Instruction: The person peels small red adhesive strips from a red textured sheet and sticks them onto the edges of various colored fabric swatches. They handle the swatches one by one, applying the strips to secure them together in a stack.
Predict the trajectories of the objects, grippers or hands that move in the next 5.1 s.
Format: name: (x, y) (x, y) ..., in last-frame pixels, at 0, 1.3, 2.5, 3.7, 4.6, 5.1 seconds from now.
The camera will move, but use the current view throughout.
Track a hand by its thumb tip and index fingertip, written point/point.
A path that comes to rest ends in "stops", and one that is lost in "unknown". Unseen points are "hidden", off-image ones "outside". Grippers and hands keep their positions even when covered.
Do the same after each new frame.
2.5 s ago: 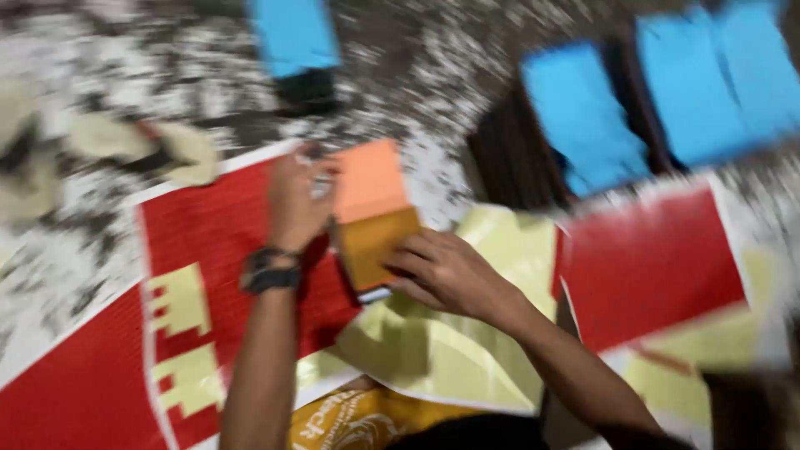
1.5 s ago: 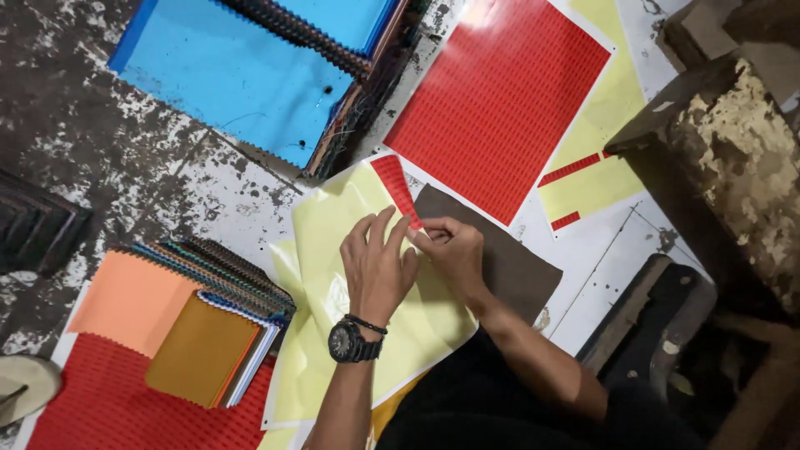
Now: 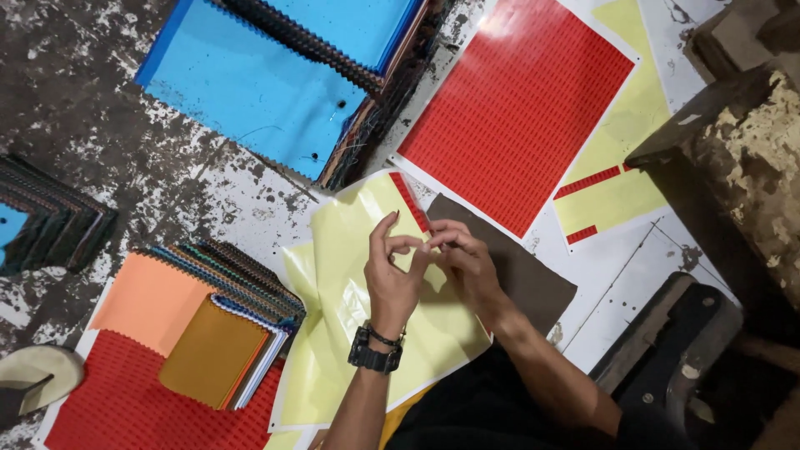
small red sticker: (398, 214) hidden hidden (278, 254) (267, 278) (277, 269)
left hand: (428, 245)/(395, 213) (405, 245)/(378, 209) (397, 247)/(367, 216) (303, 283)/(275, 257) (294, 312)/(262, 289) (275, 310)/(263, 278)
right hand: (439, 255)/(424, 244) (411, 233)/(420, 223) (409, 223)/(420, 218) (346, 328)/(345, 318) (353, 354)/(353, 338) (349, 371)/(347, 364)

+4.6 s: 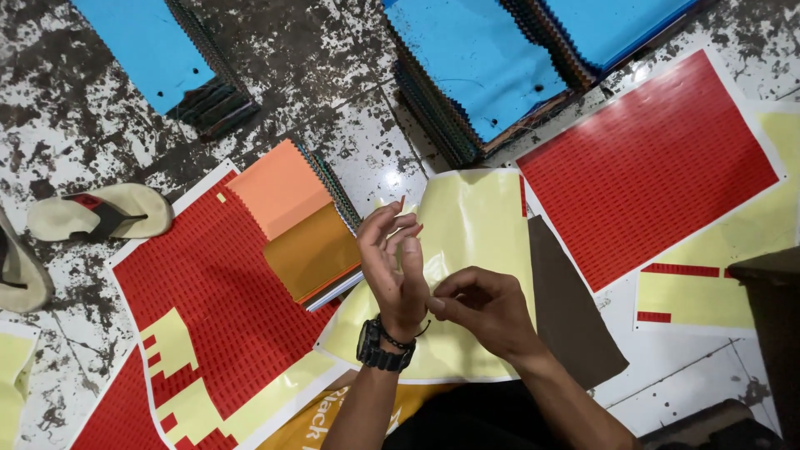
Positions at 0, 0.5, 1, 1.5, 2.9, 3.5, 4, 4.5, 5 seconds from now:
multicolored fabric swatch stack: (298, 222) (298, 222) (298, 222) (298, 222) (298, 222) (298, 222) (307, 225) (323, 223) (327, 219)
small red sticker: (402, 202) (408, 201) (444, 210) hidden (330, 202) (216, 255) (232, 193) (243, 184) (247, 180)
small red sticker: hidden (428, 214) (458, 209) hidden (357, 195) (187, 234) hidden hidden hidden
small red sticker: hidden (429, 233) (467, 222) hidden (378, 198) hidden hidden hidden hidden
small red sticker: hidden hidden (463, 238) hidden (390, 217) hidden hidden hidden hidden
left hand: (413, 242)/(391, 211) (394, 233)/(389, 204) (442, 232)/(438, 206) (479, 254)/(465, 227) (300, 239)/(332, 203) (168, 266)/(218, 245) (235, 219)/(235, 205) (244, 212)/(245, 193) (245, 213)/(242, 188)
right hand: (430, 307)/(436, 293) (437, 316)/(436, 309) (508, 231)/(515, 218) (507, 226)/(517, 224) (376, 314)/(381, 306) (236, 250)/(229, 246) (242, 189)/(246, 187) (262, 185)/(263, 181) (280, 168)/(272, 163)

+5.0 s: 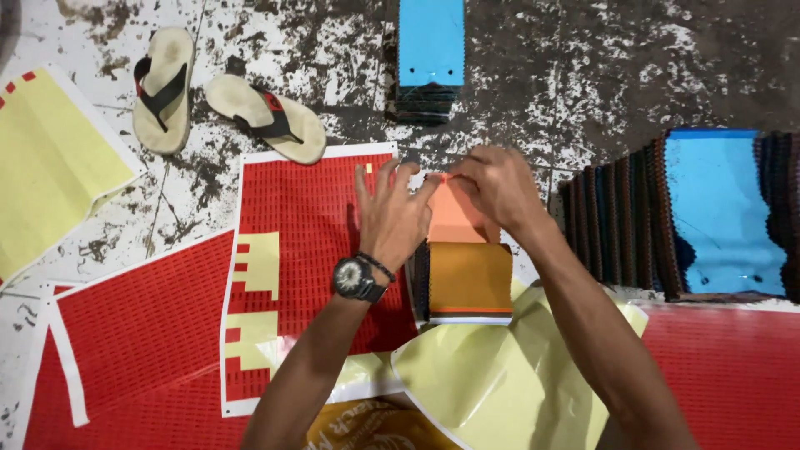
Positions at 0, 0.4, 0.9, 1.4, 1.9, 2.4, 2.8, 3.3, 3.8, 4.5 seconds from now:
left hand: (419, 201)/(433, 181) (406, 192)/(420, 157) (405, 196)/(420, 171) (412, 193)/(434, 187) (398, 195)/(412, 152) (408, 193)/(416, 143) (406, 190)/(425, 173) (414, 192)/(432, 186) (407, 189)/(427, 179) (419, 185)/(432, 157)
right hand: (458, 182)/(457, 175) (448, 214)/(446, 204) (451, 193)/(446, 189) (451, 197)/(449, 188) (459, 175)/(466, 186) (446, 200)/(441, 192) (452, 197)/(447, 194) (451, 198)/(444, 192) (456, 177)/(466, 188) (447, 203)/(443, 201)

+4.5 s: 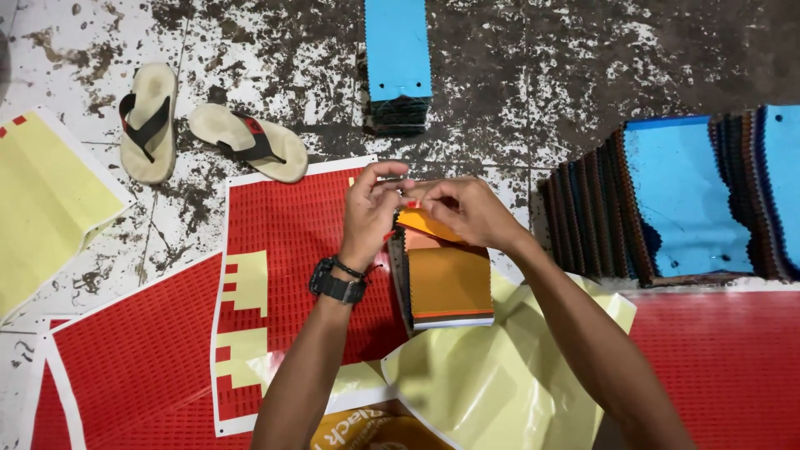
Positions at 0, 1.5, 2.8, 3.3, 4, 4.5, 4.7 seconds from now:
left hand: (394, 194)/(404, 167) (378, 175)/(388, 155) (396, 204)/(408, 198) (395, 209)/(409, 200) (382, 165)/(399, 153) (394, 151)/(420, 151) (367, 159)/(376, 149)
right hand: (421, 210)/(418, 208) (419, 226)/(416, 216) (431, 195)/(428, 201) (438, 194)/(438, 183) (418, 221)/(413, 210) (414, 220)/(408, 217) (424, 206)/(419, 206)

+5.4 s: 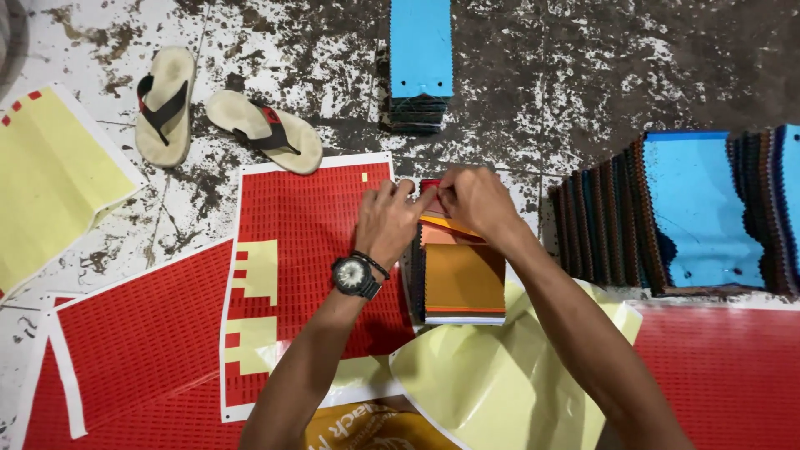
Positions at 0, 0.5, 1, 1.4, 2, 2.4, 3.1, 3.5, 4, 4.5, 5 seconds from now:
left hand: (409, 200)/(432, 192) (395, 182)/(409, 164) (414, 163)/(429, 154) (398, 165)/(411, 156) (397, 167)/(407, 158) (421, 152)/(436, 147) (408, 196)/(416, 190) (411, 200)/(431, 191) (412, 205)/(432, 189) (420, 204)/(435, 188) (417, 215)/(421, 203)
right hand: (447, 207)/(445, 197) (451, 197)/(458, 204) (446, 221)/(445, 205) (447, 196)/(451, 194) (454, 194)/(459, 195) (438, 214)/(432, 208) (446, 193)/(442, 194) (442, 198)/(441, 196) (458, 190)/(458, 175) (464, 204)/(461, 199) (462, 234)/(429, 178)

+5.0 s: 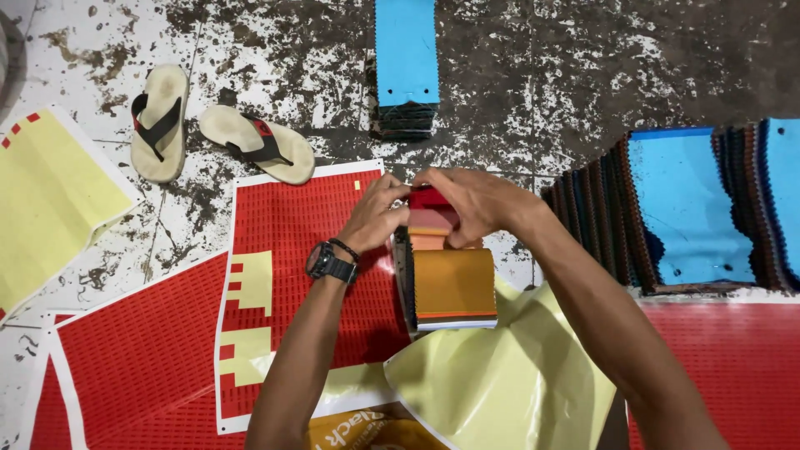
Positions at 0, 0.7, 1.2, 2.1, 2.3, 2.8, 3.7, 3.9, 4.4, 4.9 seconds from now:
small red sticker: hidden hidden hidden hidden hidden hidden (608, 342) (607, 335) (602, 320) (598, 304)
left hand: (408, 223)/(413, 210) (413, 214)/(421, 204) (422, 222)/(426, 205) (428, 263)/(407, 209) (418, 242)/(408, 207) (625, 389)/(635, 386) (586, 368)/(605, 339) (596, 357)/(602, 332) (595, 341)/(596, 333) (600, 342)/(591, 303)
right hand: (453, 241)/(418, 186) (458, 224)/(446, 217) (461, 304)/(453, 304) (466, 252)/(483, 211) (475, 244)/(491, 209) (650, 372)/(652, 367) (602, 344)/(615, 348) (611, 344)/(622, 349) (598, 338)/(608, 338) (608, 349)/(610, 334)

